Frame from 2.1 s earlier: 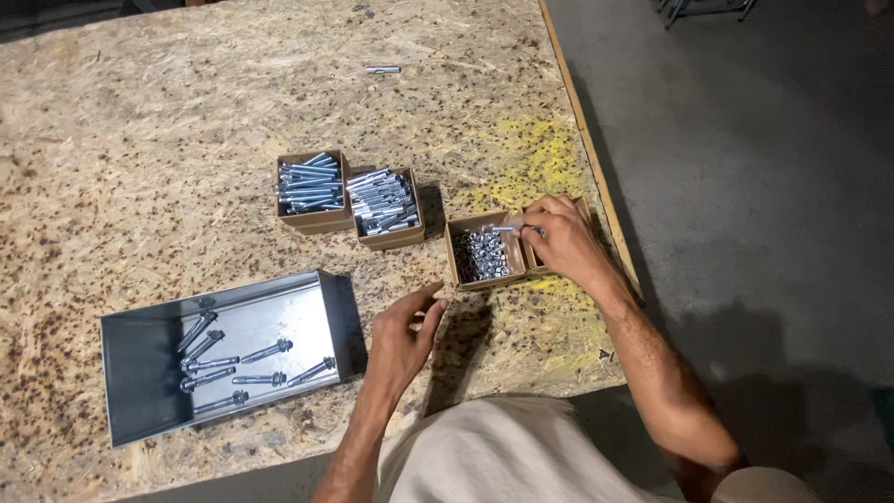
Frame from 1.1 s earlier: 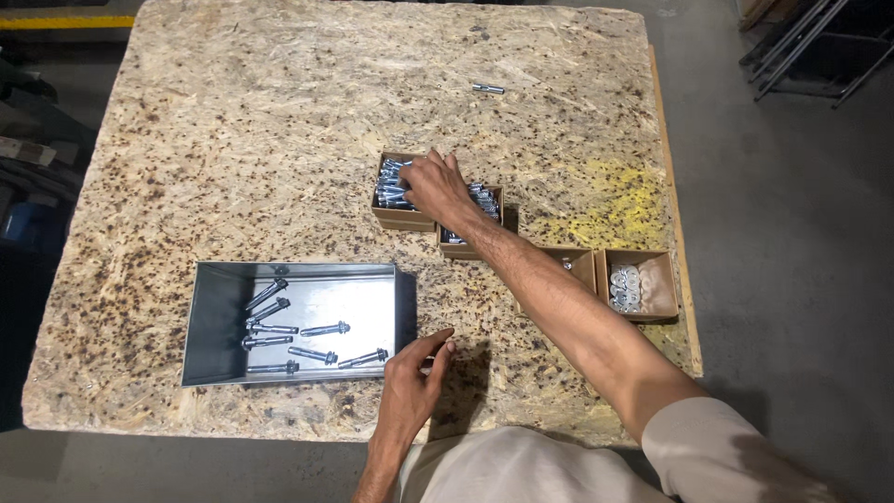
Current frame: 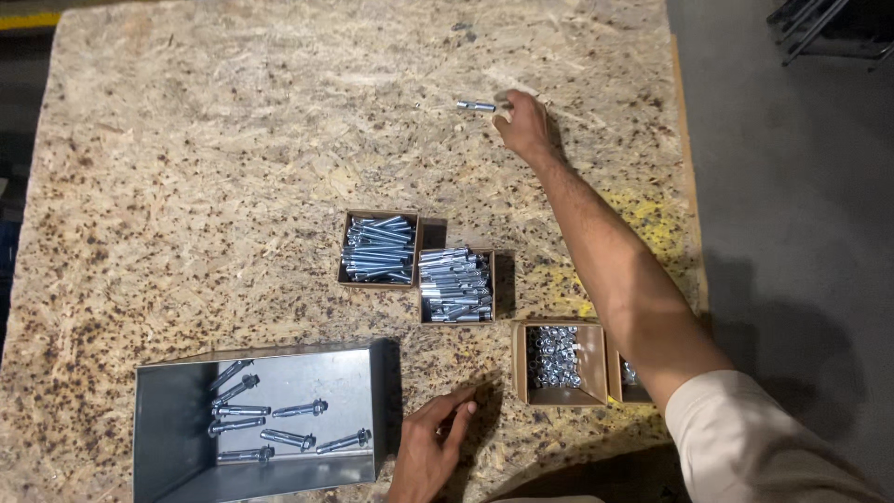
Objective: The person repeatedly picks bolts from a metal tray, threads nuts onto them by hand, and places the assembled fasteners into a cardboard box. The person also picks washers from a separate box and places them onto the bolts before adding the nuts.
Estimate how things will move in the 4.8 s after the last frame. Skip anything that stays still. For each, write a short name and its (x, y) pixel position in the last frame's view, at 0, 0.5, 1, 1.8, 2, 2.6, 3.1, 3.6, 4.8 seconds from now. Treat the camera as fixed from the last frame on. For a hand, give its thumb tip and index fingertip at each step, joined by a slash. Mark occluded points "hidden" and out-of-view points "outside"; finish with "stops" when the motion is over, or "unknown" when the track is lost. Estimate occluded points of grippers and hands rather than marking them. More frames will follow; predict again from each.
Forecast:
slotted metal sleeve: (476, 106) (474, 111) (474, 137) (465, 300) (461, 296) hidden hidden hidden hidden
steel anchor bolt: (299, 409) (299, 409) (299, 409) (299, 409) (299, 409) (299, 409) (360, 423) (442, 441) outside
left hand: (469, 407)/(472, 389) (468, 402)/(471, 388) (466, 405)/(468, 390) (469, 435)/(474, 417) (471, 438)/(475, 417) (459, 442)/(463, 419) (289, 400)/(302, 393) (418, 462)/(433, 429) outside
right hand: (494, 119)/(496, 103) (491, 127)/(490, 105) (491, 142)/(488, 140) (482, 310)/(473, 301) (477, 310)/(473, 297) (555, 344)/(534, 345) (582, 452)/(576, 436) (539, 486)/(534, 458) (536, 495)/(528, 475)

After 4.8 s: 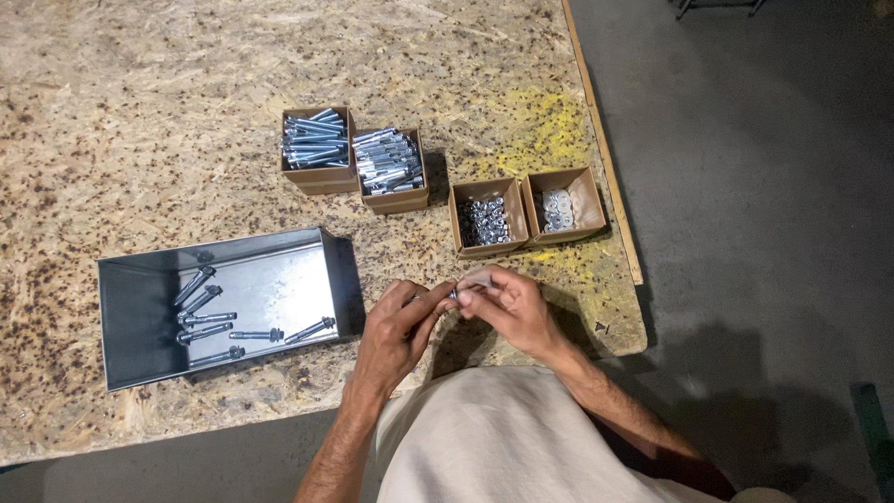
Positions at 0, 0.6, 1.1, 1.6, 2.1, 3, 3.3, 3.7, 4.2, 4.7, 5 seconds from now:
small hex nut: (457, 295) (465, 295) (467, 292) (465, 294) (463, 296) (467, 294) (463, 298) (466, 296) (507, 227) hidden hidden
flat steel washer: hidden (461, 294) (463, 290) (462, 292) (461, 293) (462, 292) (461, 295) (461, 295) (453, 294) (457, 294) (527, 249)
right hand: (466, 294)/(460, 284) (469, 305)/(471, 283) (467, 302)/(464, 282) (473, 289)/(467, 289) (468, 293)/(466, 290) (469, 301)/(469, 278) (474, 293)/(467, 284) (469, 306)/(469, 287) (507, 242)/(509, 220) (456, 310)/(454, 285) (517, 270)/(513, 240)

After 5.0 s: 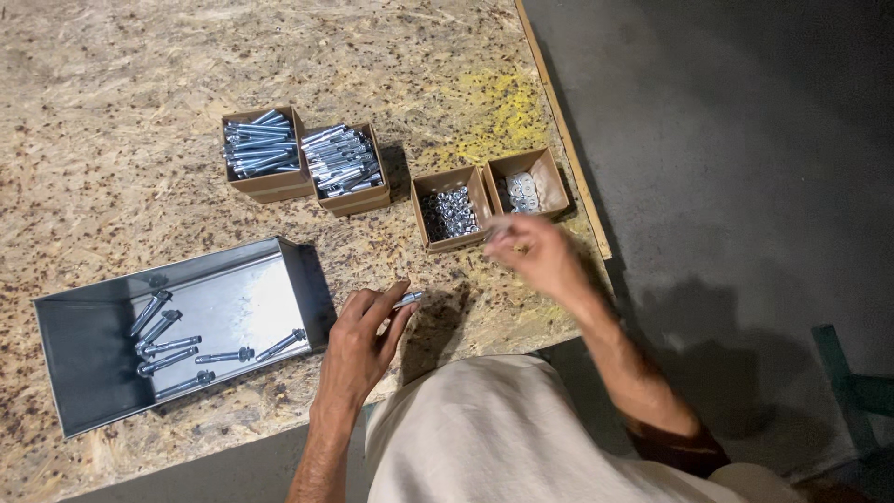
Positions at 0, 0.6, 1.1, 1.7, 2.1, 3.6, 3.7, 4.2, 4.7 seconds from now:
steel anchor bolt: (401, 302) (403, 293) (413, 279) (399, 272) (261, 179) hidden hidden hidden hidden
slotted metal sleeve: hidden (412, 290) (444, 269) (442, 256) (490, 226) (354, 159) stops
flat steel washer: (492, 238) (514, 187) (514, 187) (514, 187) (514, 187) hidden hidden hidden hidden
left hand: (411, 310)/(409, 286) (403, 306)/(405, 272) (399, 296)/(401, 278) (384, 291)/(383, 276) (237, 194)/(235, 187) (331, 277)/(322, 255) (325, 281)/(315, 261) stops
right hand: (484, 259)/(477, 229) (442, 287)/(431, 268) (461, 278)/(454, 259) (466, 260)/(461, 243) (511, 230)/(503, 214) (369, 165)/(365, 152) (360, 167)/(361, 156) stops

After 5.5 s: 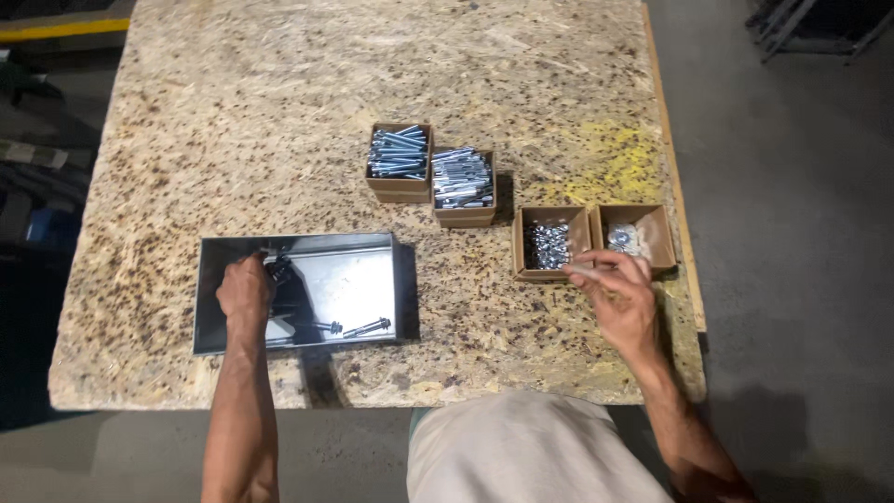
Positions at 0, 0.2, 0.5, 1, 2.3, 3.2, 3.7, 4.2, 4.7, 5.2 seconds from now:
steel anchor bolt with sleeve: (270, 263) (269, 261) (267, 259) (472, 304) (536, 315) (535, 324) (538, 320) (526, 313) stops
small hex nut: hidden hidden hidden (478, 302) (537, 316) (539, 320) (544, 316) (548, 299) hidden hidden
flat steel washer: hidden hidden hidden (474, 303) (539, 315) (539, 322) (534, 320) (529, 318) stops
left hand: (260, 266)/(265, 254) (267, 271)/(270, 265) (254, 270)/(260, 258) (469, 312)/(475, 298) (533, 330)/(537, 317) (526, 337)/(535, 321) (528, 333)/(541, 317) (520, 330)/(529, 314) (519, 332)/(526, 316) (516, 331)/(529, 304)
right hand: (579, 277)/(572, 275) (582, 298)/(576, 290) (583, 306)/(578, 298) (525, 332)/(523, 317) (540, 337)/(549, 293) (543, 330)/(551, 302) (550, 316)/(546, 300) (552, 311)/(555, 289) (562, 251)/(568, 219) (522, 331)/(525, 302)

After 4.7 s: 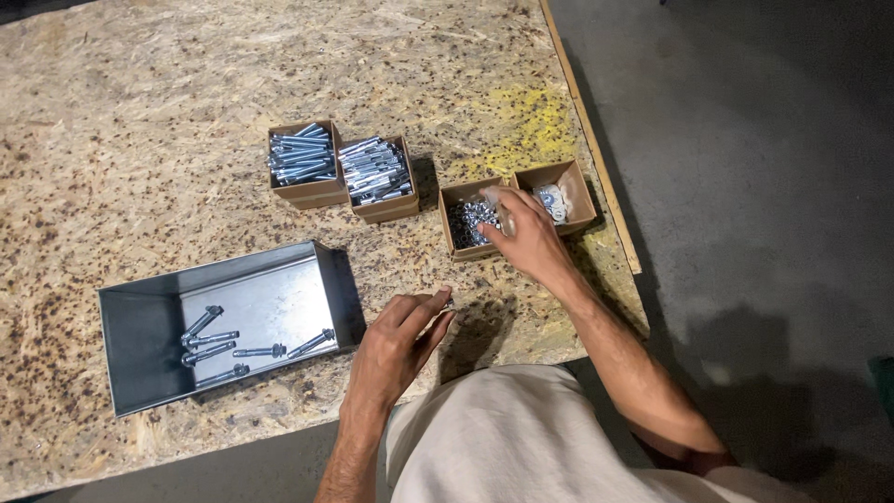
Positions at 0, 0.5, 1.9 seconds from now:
right hand: (482, 226)/(482, 193) (453, 314)/(454, 284) (474, 305)/(468, 289)

